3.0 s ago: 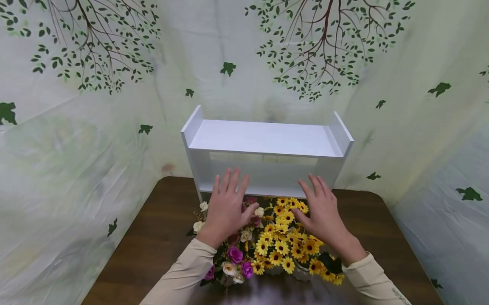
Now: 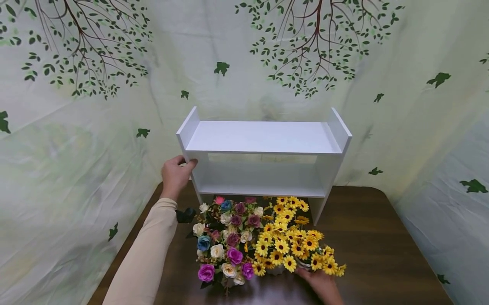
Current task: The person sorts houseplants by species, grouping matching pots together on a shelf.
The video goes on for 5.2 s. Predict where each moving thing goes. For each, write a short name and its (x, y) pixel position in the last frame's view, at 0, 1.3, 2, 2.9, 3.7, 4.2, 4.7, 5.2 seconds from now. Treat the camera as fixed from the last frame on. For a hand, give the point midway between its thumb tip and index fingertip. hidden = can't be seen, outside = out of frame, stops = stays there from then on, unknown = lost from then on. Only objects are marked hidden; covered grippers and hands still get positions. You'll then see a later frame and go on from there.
yellow sunflowers in white pot with twine: (313, 253) (342, 179) (262, 89) (217, 105) (212, 112) stops
right hand: (292, 274) (321, 194) (251, 108) (211, 121) (205, 124) (222, 134) (294, 206) (297, 263)

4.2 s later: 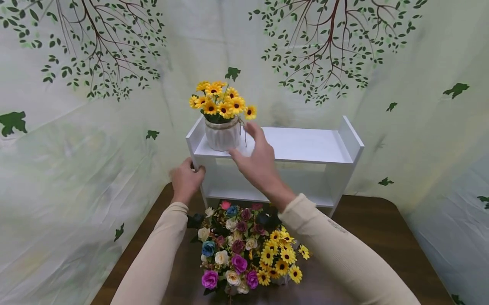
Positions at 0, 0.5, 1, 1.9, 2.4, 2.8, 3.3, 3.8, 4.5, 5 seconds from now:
yellow sunflowers in white ribbed pot: (280, 258) (280, 258) (280, 258) (280, 259) (285, 261) (306, 264) (320, 231) (336, 190) (328, 119) (306, 107)
right hand: (232, 138) (303, 214) (304, 273) (267, 260) (274, 262) (297, 265) unknown

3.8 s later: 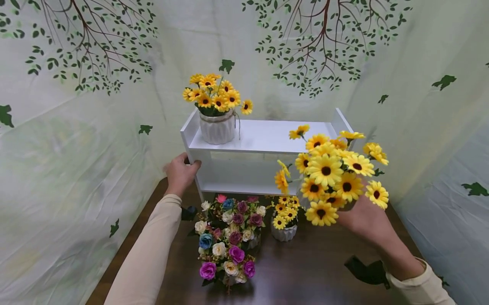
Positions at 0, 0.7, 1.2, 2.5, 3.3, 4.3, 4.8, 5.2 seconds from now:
yellow sunflowers in white ribbed pot: (330, 180) (322, 111) (300, 100) (271, 104) stops
right hand: (325, 190) (309, 127) (289, 116) (262, 119) (263, 121) unknown

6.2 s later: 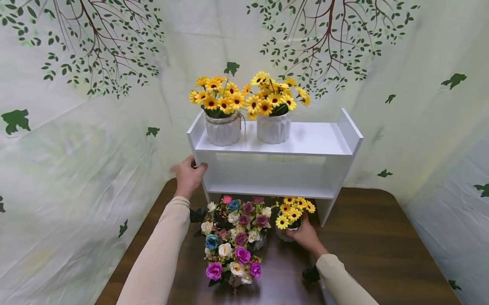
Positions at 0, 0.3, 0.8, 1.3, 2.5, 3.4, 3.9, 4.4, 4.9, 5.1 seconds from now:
yellow sunflowers in white ribbed pot: (290, 219) (291, 220) (308, 234) (345, 230) (426, 123) (406, 50) (361, 56) (333, 78) (321, 95) (322, 98)
right hand: (286, 220) (287, 222) (305, 238) (336, 236) (410, 133) (388, 61) (343, 71) (318, 87) (317, 100) (316, 104)

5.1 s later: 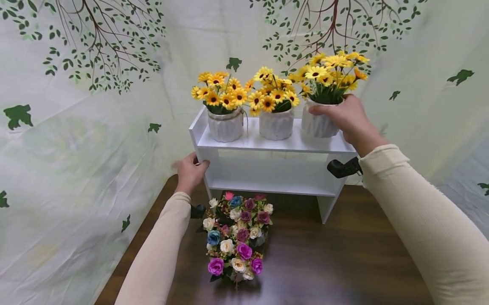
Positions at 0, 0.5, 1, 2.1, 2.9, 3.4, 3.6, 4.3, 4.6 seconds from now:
yellow sunflowers in white ribbed pot: (325, 95) (330, 105) stops
pot of magenta and cream roses: (235, 257) (235, 257) (235, 257) (235, 257) (235, 257) (236, 257) (234, 257) (277, 240) (304, 229)
right hand: (319, 101) (317, 110) (325, 107) (273, 256) (243, 271) (230, 264) (229, 263) unknown

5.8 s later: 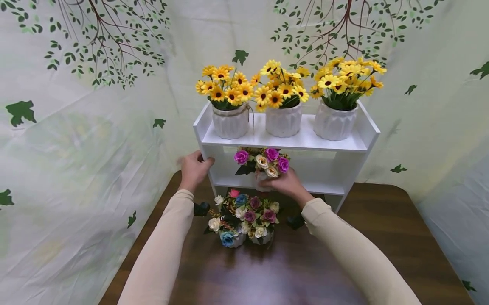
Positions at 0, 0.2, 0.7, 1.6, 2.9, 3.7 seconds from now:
pot of magenta and cream roses: (264, 168) (257, 166) (243, 164) (231, 162) stops
right hand: (254, 174) (249, 170) (239, 163) (235, 165) (262, 229) (254, 226)

